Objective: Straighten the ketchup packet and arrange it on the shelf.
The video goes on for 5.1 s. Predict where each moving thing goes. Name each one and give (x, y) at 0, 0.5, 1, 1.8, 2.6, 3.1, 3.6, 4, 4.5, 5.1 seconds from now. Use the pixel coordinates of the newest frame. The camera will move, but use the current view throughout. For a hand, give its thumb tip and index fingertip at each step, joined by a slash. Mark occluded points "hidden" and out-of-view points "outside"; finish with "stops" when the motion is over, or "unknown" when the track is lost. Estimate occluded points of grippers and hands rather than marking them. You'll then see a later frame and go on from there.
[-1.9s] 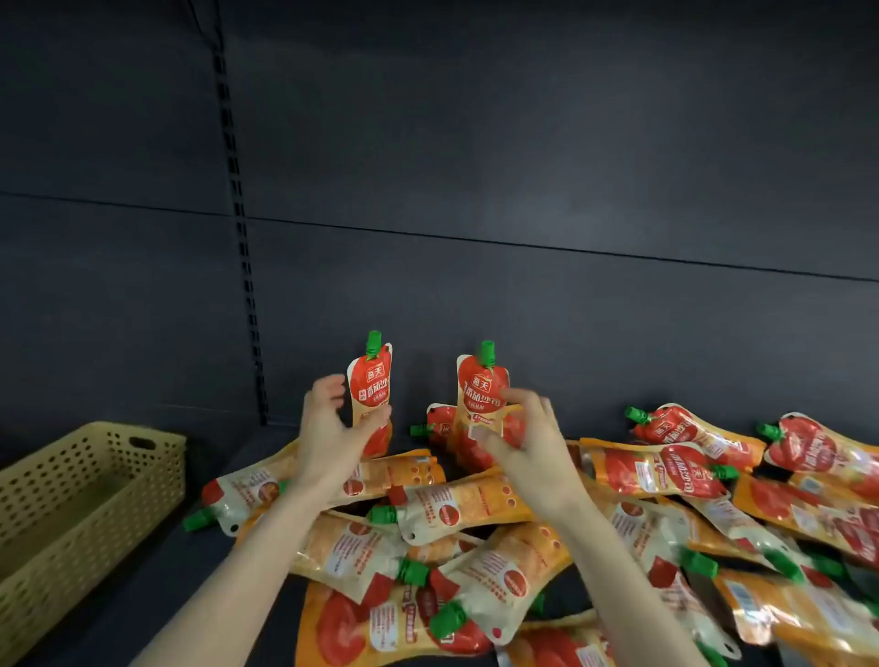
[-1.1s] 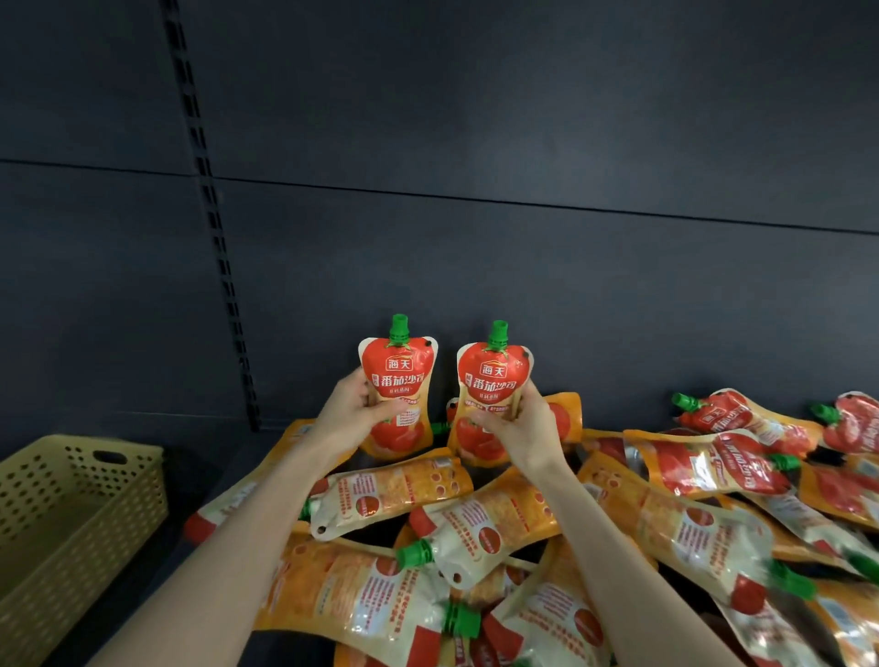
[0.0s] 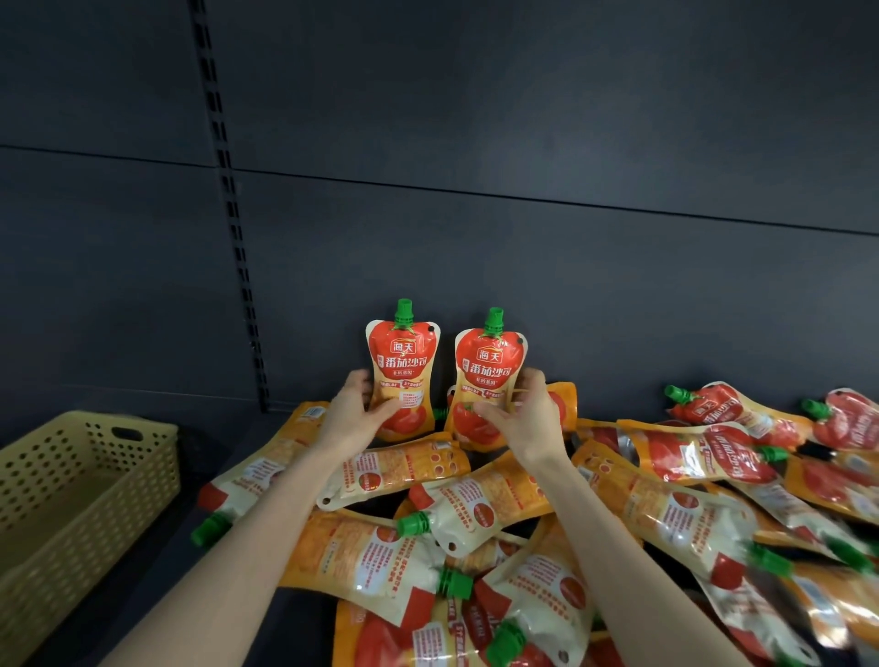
red ketchup pouch with green cap: (402, 374) (401, 340) stops
red ketchup pouch with green cap: (261, 470) (306, 439) (286, 459) (289, 399) (305, 386) (308, 382) (303, 373) stops
red ketchup pouch with green cap: (391, 468) (385, 467) (363, 474) (386, 404) (393, 405) (397, 398) stops
red ketchup pouch with green cap: (368, 561) (368, 561) (368, 561) (368, 561) (368, 561) (368, 561) (368, 561) (383, 554) (394, 563) (344, 479)
red ketchup pouch with green cap: (481, 503) (481, 503) (481, 503) (481, 503) (481, 503) (481, 503) (481, 503) (467, 494) (455, 496) (466, 437)
left hand: (402, 397)/(379, 371) (316, 461)/(284, 438) (288, 487)/(266, 452) (289, 386)/(296, 377) (317, 410)/(314, 376) (321, 409)/(308, 383) (308, 429)/(280, 391) (386, 601)/(384, 520) (408, 610)/(396, 537) (340, 469)/(355, 466)
right hand: (474, 399)/(510, 369) (414, 451)/(421, 424) (381, 479)/(383, 444) (398, 385)/(381, 389) (375, 431)/(397, 389) (383, 423)/(406, 379) (406, 429)/(433, 395) (445, 525)/(452, 480) (450, 528)/(449, 480) (485, 425)/(464, 425)

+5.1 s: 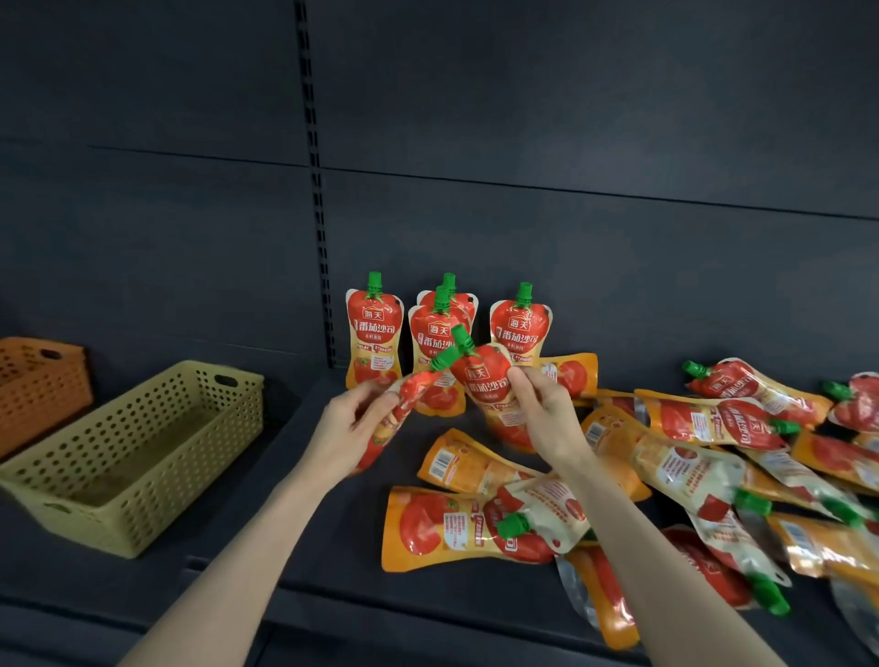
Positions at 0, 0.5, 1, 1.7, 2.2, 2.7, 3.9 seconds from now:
red ketchup pouch with green cap: (396, 408) (390, 380) (389, 370) (388, 365) (386, 365) (385, 344) (385, 344)
red ketchup pouch with green cap: (494, 388) (497, 383) (489, 373) (494, 372) stops
red ketchup pouch with green cap: (460, 529) (460, 529) (460, 529) (460, 529) (460, 529) (471, 527) (485, 512)
red ketchup pouch with green cap: (556, 505) (556, 505) (556, 505) (556, 505) (556, 505) (552, 503) (570, 457)
left hand: (394, 396)/(406, 394) (363, 351)/(392, 359) (408, 398)/(398, 370) (405, 399)/(390, 357) (400, 415)/(365, 370) (504, 512)/(482, 485) (533, 554)/(478, 491)
right hand: (508, 371)/(492, 373) (483, 377)/(501, 357) (471, 380)/(493, 355) (478, 394)/(507, 363) (489, 407)/(521, 380) (563, 513)/(558, 488) (581, 478)/(568, 464)

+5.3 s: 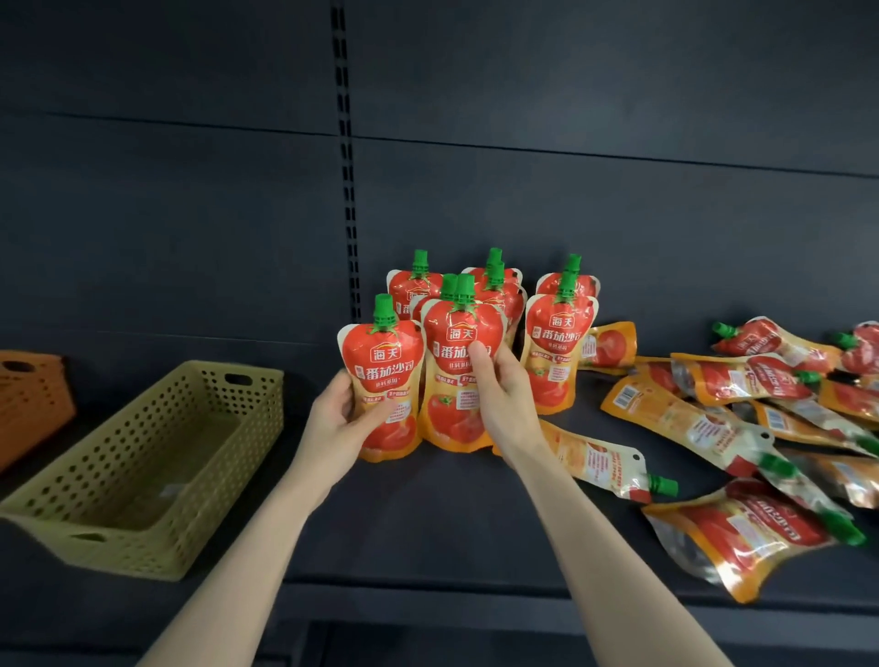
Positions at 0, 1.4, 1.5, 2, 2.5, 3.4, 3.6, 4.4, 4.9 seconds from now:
red ketchup pouch with green cap: (383, 382) (414, 379) stops
red ketchup pouch with green cap: (460, 369) (493, 381) (492, 381) (510, 369) stops
red ketchup pouch with green cap: (591, 459) (591, 459) (591, 459) (591, 459) (617, 459) (629, 458) (626, 448) (616, 379) (606, 377)
red ketchup pouch with green cap: (694, 426) (694, 426) (694, 426) (694, 426) (676, 420) (684, 416) (699, 411) (657, 376) (642, 374)
left hand: (399, 397)/(388, 364) (420, 412)/(396, 385) (421, 411)/(395, 383) (447, 426)/(434, 405) (668, 473)/(627, 435) (672, 495)/(647, 447) (672, 467)/(653, 442) (598, 351)/(584, 333) (610, 371)/(586, 344)
right hand: (473, 343)/(457, 331) (491, 398)/(503, 368) (492, 399)/(503, 368) (568, 402)/(568, 392) (707, 419)/(703, 410) (729, 454)/(715, 410) (741, 430)/(746, 404) (663, 349)/(683, 319) (646, 385)/(659, 360)

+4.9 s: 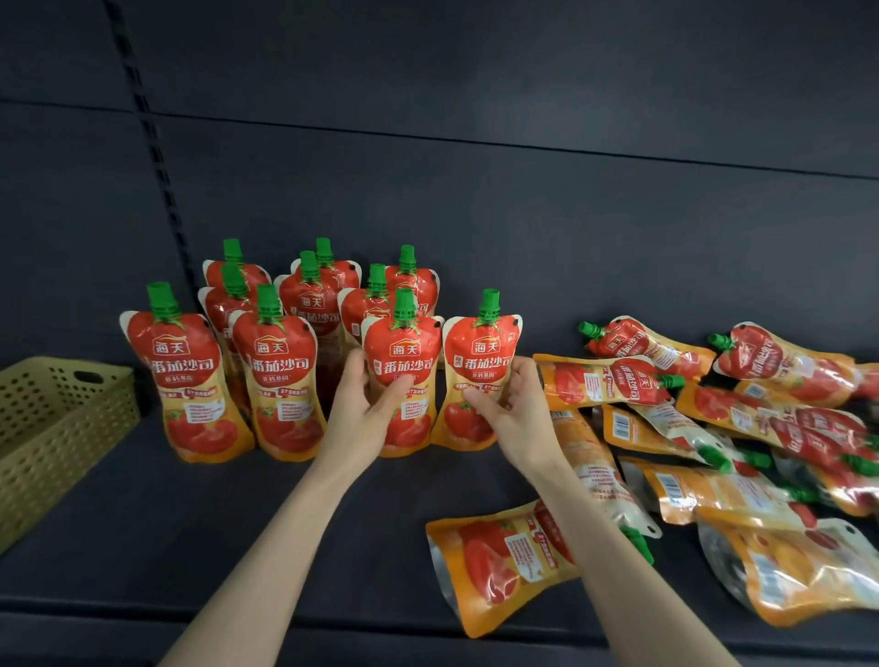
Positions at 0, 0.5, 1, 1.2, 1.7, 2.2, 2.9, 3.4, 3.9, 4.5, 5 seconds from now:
red ketchup pouch with green cap: (402, 378) (382, 374) (382, 378) (387, 384) (277, 430) (215, 431) (239, 439) stops
red ketchup pouch with green cap: (477, 375) (462, 375) (466, 380) (470, 389) (395, 418) (340, 426) stops
red ketchup pouch with green cap: (604, 381) (604, 381) (604, 381) (604, 381) (604, 381) (604, 381) (604, 381) (604, 381) (598, 382) (619, 385) (629, 380)
left hand: (411, 373)/(392, 342) (385, 382)/(360, 338) (386, 393)/(361, 341) (392, 399)/(367, 348) (286, 449)/(265, 404) (229, 452)/(217, 400) (228, 513)/(221, 477) (505, 422)/(506, 405) (518, 343)/(471, 312) (529, 341)/(516, 349) (539, 346)/(530, 352)
right hand: (464, 387)/(487, 360) (452, 394)/(476, 366) (455, 399)/(476, 366) (456, 406)/(472, 372) (382, 444)/(396, 401) (326, 447)/(354, 408) (404, 485)/(412, 462) (581, 413)/(572, 405) (583, 368)/(588, 347) (602, 370)/(604, 348) (604, 366)/(615, 352)

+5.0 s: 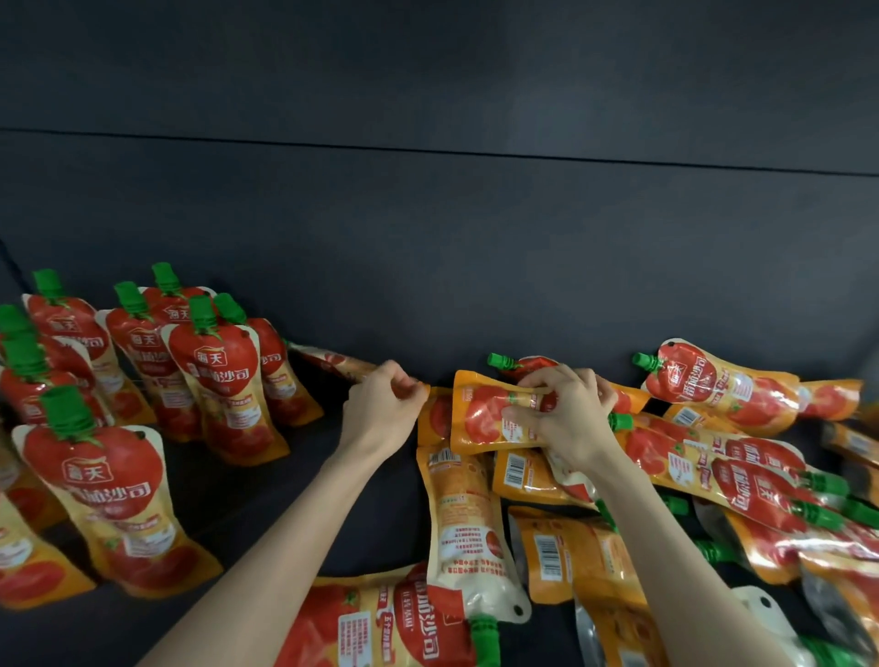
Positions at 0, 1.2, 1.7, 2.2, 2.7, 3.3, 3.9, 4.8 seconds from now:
red ketchup pouch with green cap: (346, 366) (382, 372) (372, 375) (360, 391) (315, 402) (307, 401) (270, 405) (270, 405)
red ketchup pouch with green cap: (529, 414) (499, 420) (452, 378) (425, 375) (373, 354) (368, 356) (349, 360) (349, 360)
red ketchup pouch with green cap: (378, 630) (378, 630) (378, 630) (378, 630) (378, 630) (378, 630) (378, 630) outside
red ketchup pouch with green cap: (468, 534) (468, 534) (468, 534) (468, 534) (468, 534) (468, 534) (468, 534) (405, 604)
left hand: (423, 378)/(414, 385) (410, 403)/(400, 377) (395, 332)/(371, 326) (371, 367)/(350, 350) (335, 391)/(299, 352) (324, 403)/(282, 355) (340, 482)/(313, 422) outside/(294, 654)
right hand: (500, 400)/(517, 381) (506, 414)/(522, 390) (467, 346)/(483, 295) (422, 361)/(441, 322) (375, 346)/(384, 318) (374, 358)/(387, 329) (425, 433)/(427, 417) outside/(407, 624)

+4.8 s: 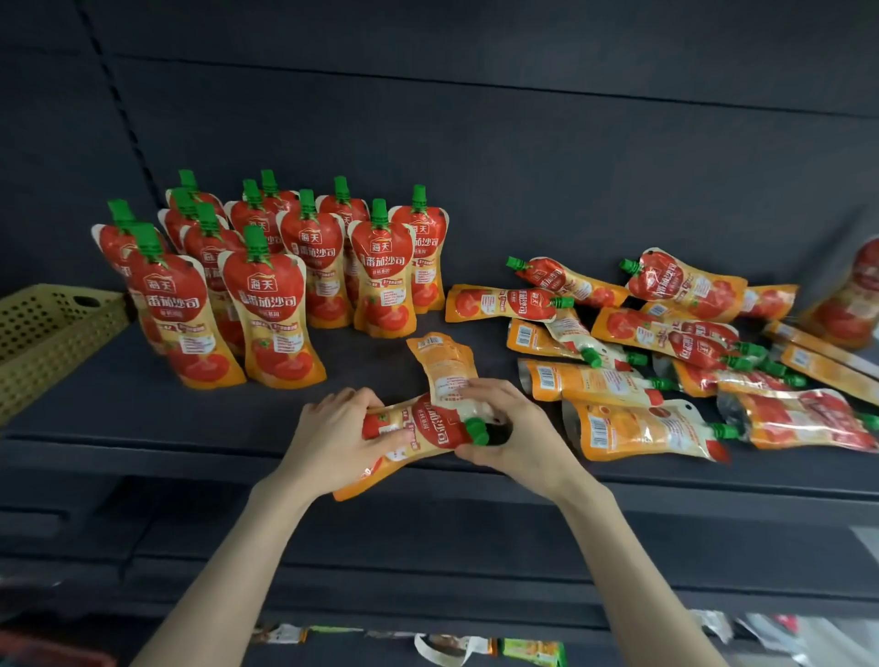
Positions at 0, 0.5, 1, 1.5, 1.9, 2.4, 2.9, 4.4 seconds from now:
red ketchup pouch with green cap: (405, 437) (360, 410) (384, 328) (375, 307) (371, 301) stops
red ketchup pouch with green cap: (453, 381) (490, 361) (457, 330) (446, 305) (443, 297) stops
red ketchup pouch with green cap: (504, 304) (504, 304) (504, 304) (504, 304) (504, 304) (504, 304) (504, 304) (522, 253)
red ketchup pouch with green cap: (567, 282) (567, 282) (567, 282) (567, 282) (567, 282) (567, 282) (567, 282) (602, 257)
left hand: (415, 429)/(383, 410) (358, 418)/(326, 394) (394, 341)/(377, 319) (380, 334)/(354, 299) (373, 325)/(346, 289) (375, 328)/(345, 293) (441, 349)/(442, 331) (538, 223)/(508, 218)
right hand: (456, 449)/(455, 389) (490, 308)/(489, 299) (444, 309)/(463, 284) (430, 324)/(451, 291) (433, 319)/(454, 296) (436, 321)/(457, 301) (524, 326)/(524, 319) (601, 262)/(609, 249)

